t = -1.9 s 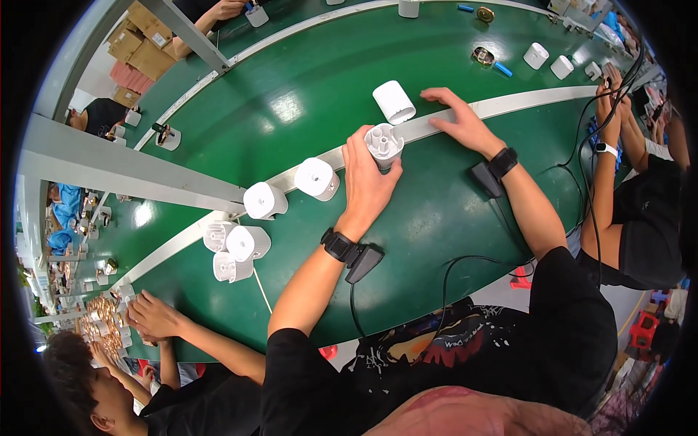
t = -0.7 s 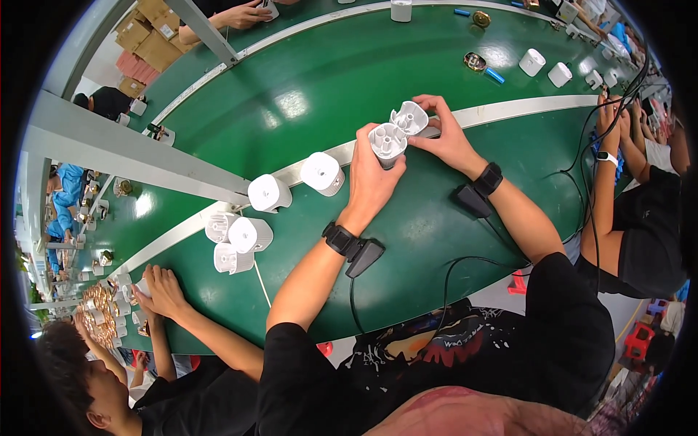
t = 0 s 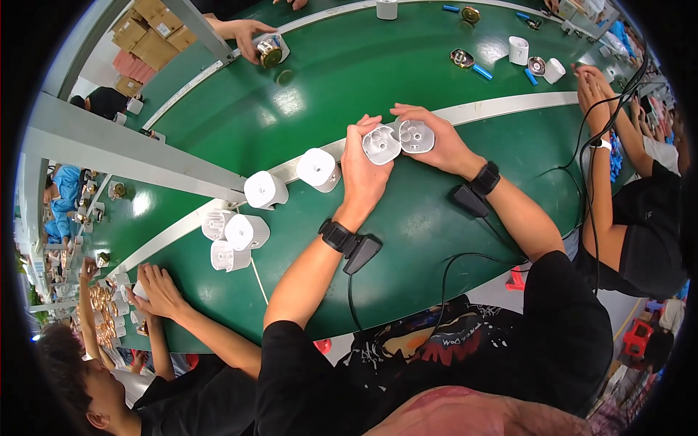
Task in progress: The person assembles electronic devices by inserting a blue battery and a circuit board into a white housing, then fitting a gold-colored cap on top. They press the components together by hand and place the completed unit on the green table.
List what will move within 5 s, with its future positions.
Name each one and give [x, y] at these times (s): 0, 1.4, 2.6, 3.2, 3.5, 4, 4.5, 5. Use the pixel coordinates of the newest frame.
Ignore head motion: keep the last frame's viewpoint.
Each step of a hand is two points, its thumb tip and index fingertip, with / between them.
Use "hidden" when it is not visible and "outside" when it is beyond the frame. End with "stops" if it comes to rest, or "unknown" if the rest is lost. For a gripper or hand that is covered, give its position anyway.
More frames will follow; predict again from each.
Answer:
white plastic housing: [381, 145] [376, 133] [431, 141] [411, 115] [419, 118] [419, 121] [419, 125] [383, 106]
white plastic housing: [416, 135] [410, 136] [441, 145] stops
gold cap with circuit board and blue battery: [464, 60] [464, 60] [445, 71] [465, 69] [465, 79] [463, 87] [414, 116] [371, 105]
left hand: [392, 148]/[375, 127] [392, 148]/[366, 118] [413, 164]/[393, 127] [401, 137]/[376, 107] [405, 142]/[385, 105] unknown
right hand: [405, 151]/[397, 118] [408, 156]/[404, 114] [444, 91]/[445, 84] [433, 80]/[421, 72] [418, 102]/[410, 90] [414, 115]/[409, 100] [409, 138]/[393, 113] [459, 81]/[457, 67]

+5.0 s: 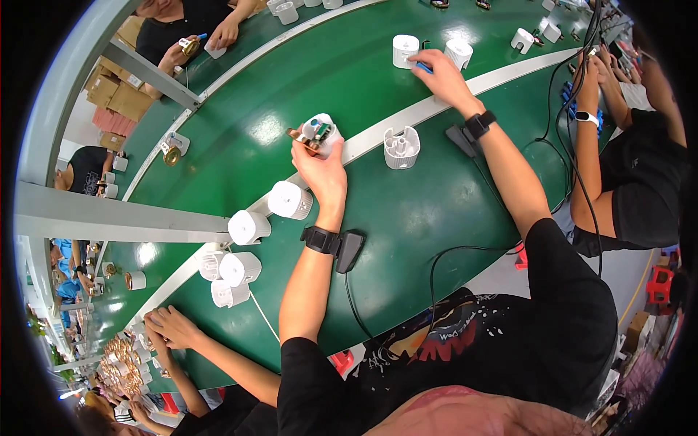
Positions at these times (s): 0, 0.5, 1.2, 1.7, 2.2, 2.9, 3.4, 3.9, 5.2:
white plastic housing: [321, 133] [311, 131] [264, 166] stops
white plastic housing: [405, 51] [405, 51] [405, 51] [405, 51] [358, 68] [334, 137] [348, 131] [344, 136] [335, 140]
gold cap with circuit board and blue battery: [309, 135] [300, 135] [270, 154] stops
gold cap with circuit board and blue battery: [425, 61] [424, 62] [422, 65] [398, 54] [369, 37] [365, 80] [375, 94] [362, 96] [320, 110]
left hand: [341, 143]/[304, 130] [323, 144]/[281, 136] [336, 150]/[309, 135] [346, 150]/[334, 135] [348, 150]/[339, 137] [354, 142]/[314, 128] [359, 142]/[327, 128] stops
right hand: [412, 72]/[407, 58] [417, 79]/[415, 69] [422, 61]/[424, 56] [404, 45]/[403, 45] [355, 80]/[362, 48] [367, 79]/[356, 76] [386, 95]/[372, 90] [376, 111]/[366, 93] [369, 146]/[346, 98]

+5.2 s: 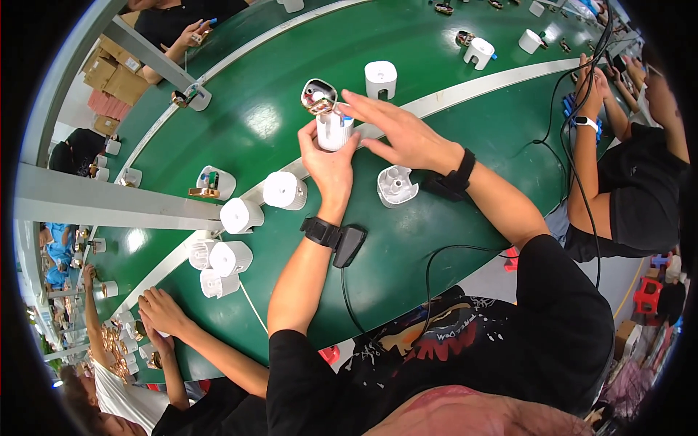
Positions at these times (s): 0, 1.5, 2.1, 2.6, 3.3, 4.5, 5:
white plastic housing: [334, 130] [288, 134] stops
white plastic housing: [381, 80] [395, 58] [357, 117] [370, 124] [354, 126] [350, 133] [342, 137]
gold cap with circuit board and blue battery: [320, 97] [227, 194] stops
gold cap with circuit board and blue battery: [464, 39] [464, 39] [464, 39] [434, 44] [439, 43] [311, 125] [307, 127]
left hand: [359, 132]/[324, 119] [335, 136]/[285, 138] [370, 121]/[331, 106] [391, 139]/[362, 108] [380, 131]/[348, 108] [383, 132]/[347, 112] [387, 132]/[350, 111]
right hand: [368, 137]/[348, 87] [407, 64]/[394, 58] [403, 106]/[402, 104] [451, 52]/[451, 46] [440, 46]/[428, 37] [390, 136]/[370, 115] [400, 129]/[378, 109]

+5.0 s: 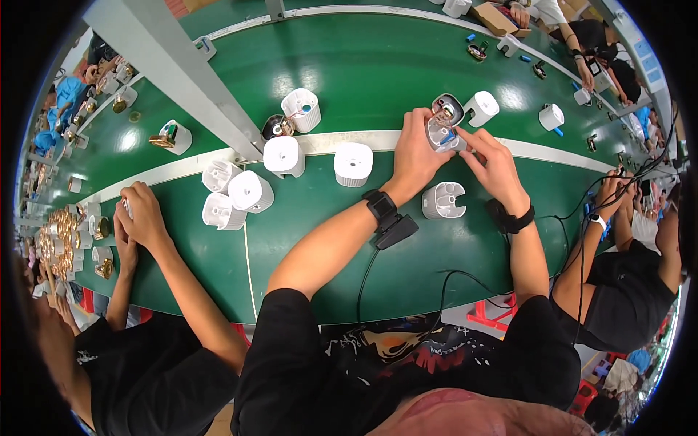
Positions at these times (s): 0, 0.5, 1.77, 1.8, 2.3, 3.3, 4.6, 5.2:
white plastic housing: [301, 110] [301, 110] [301, 110] [301, 110] [255, 120] hidden [238, 99] [238, 99]
white plastic housing: [443, 134] [454, 133] [384, 97] [375, 106] stops
white plastic housing: [481, 108] [481, 108] [456, 104] [455, 102] [457, 105] [458, 104] [430, 120] [433, 125]
gold cap with circuit board and blue battery: [278, 128] [278, 128] [278, 128] [278, 128] [258, 136] hidden [326, 105] [326, 105]
gold cap with circuit board and blue battery: [446, 110] [455, 110] [389, 73] [275, 86] stops
gold cap with circuit board and blue battery: [558, 131] [558, 131] [558, 131] [558, 131] [558, 131] [558, 131] [518, 111] [522, 113]
left hand: [452, 150]/[431, 117] [452, 151]/[432, 116] [401, 110]/[370, 81] [400, 110]/[370, 81] [299, 104]/[293, 99] [259, 81]/[247, 78] [434, 135]/[419, 103] [439, 144]/[432, 109]
right hand: [466, 154]/[457, 128] [460, 150]/[454, 130] [455, 117]/[460, 93] [455, 117]/[462, 96] [453, 114]/[468, 103] [449, 110]/[466, 103] [512, 124]/[514, 127] [500, 102]/[492, 92]

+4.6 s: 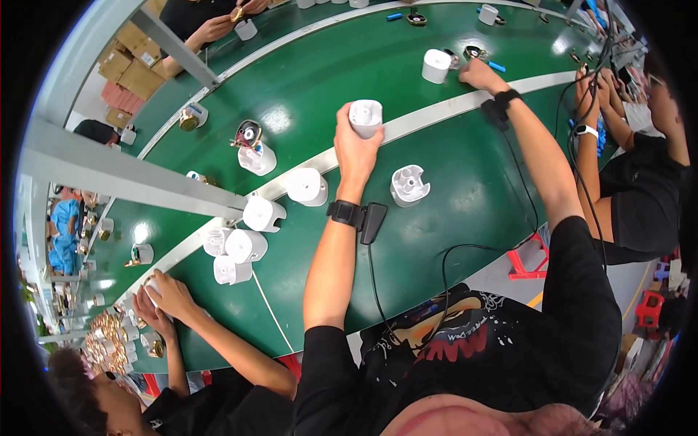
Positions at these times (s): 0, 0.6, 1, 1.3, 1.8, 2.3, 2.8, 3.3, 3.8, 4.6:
white plastic housing: [365, 118] [376, 120] [377, 126] [378, 126] [378, 128] [333, 108] [311, 119] [289, 131] stops
white plastic housing: [436, 65] [436, 65] [436, 65] [436, 65] [436, 65] [436, 65] [436, 65] [421, 77] [409, 87] [368, 125]
gold cap with circuit board and blue battery: [454, 62] [438, 66] [421, 87] [408, 94] [364, 109] [362, 99] [329, 112] stops
gold cap with circuit board and blue battery: [476, 54] [476, 54] [476, 54] [476, 54] [476, 54] [476, 54] [465, 58] [520, 55] [512, 61] [410, 93]
left hand: [380, 127]/[353, 106] [387, 134]/[365, 105] [389, 137]/[368, 107] [389, 138]/[370, 107] [389, 134]/[366, 111] [353, 117]/[323, 98] [364, 107]/[345, 78] [375, 96]/[383, 71] [382, 117]/[355, 90] [383, 137]/[364, 111]
right hand: [459, 77]/[463, 78] [421, 66]/[409, 60] [390, 102]/[391, 88] [388, 109]/[388, 96] [390, 129]/[384, 111] [466, 73]/[467, 63] [455, 82]/[459, 78] [452, 67]/[445, 67] [438, 68]/[436, 68] [401, 109]/[400, 98]

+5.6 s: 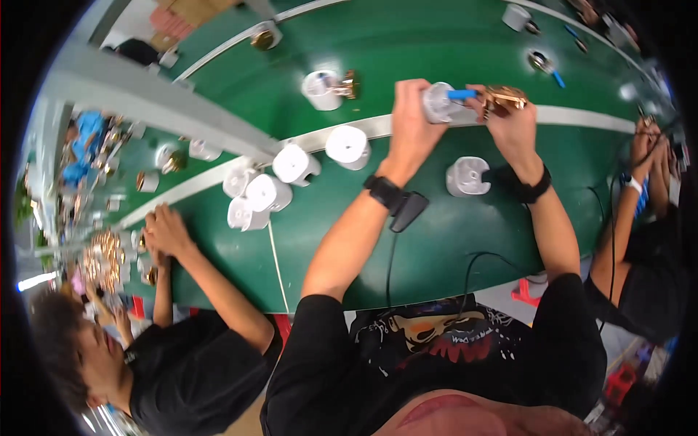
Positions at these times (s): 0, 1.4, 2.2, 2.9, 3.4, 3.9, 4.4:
white plastic housing: [468, 177] [468, 177] [468, 177] [477, 169] [466, 106] [471, 111] [463, 110]
white plastic housing: [441, 102] [448, 106] [385, 81] [379, 83] stops
gold cap with circuit board and blue battery: [502, 99] [473, 130] [408, 100] [402, 102] stops
gold cap with circuit board and blue battery: [541, 62] [541, 62] [514, 63] [546, 88] [541, 92] [528, 96] [473, 97]
left hand: [446, 119]/[430, 86] [465, 119]/[443, 91] [392, 102]/[356, 76] [478, 184]/[468, 143] [470, 124]/[462, 88] [472, 128]/[471, 89] [471, 126]/[464, 88]
right hand: [474, 100]/[475, 92] [475, 128]/[463, 99] [534, 83]/[539, 76] [534, 75]/[523, 73] [493, 91]/[488, 83] [486, 103]/[486, 90] [475, 112]/[470, 97]

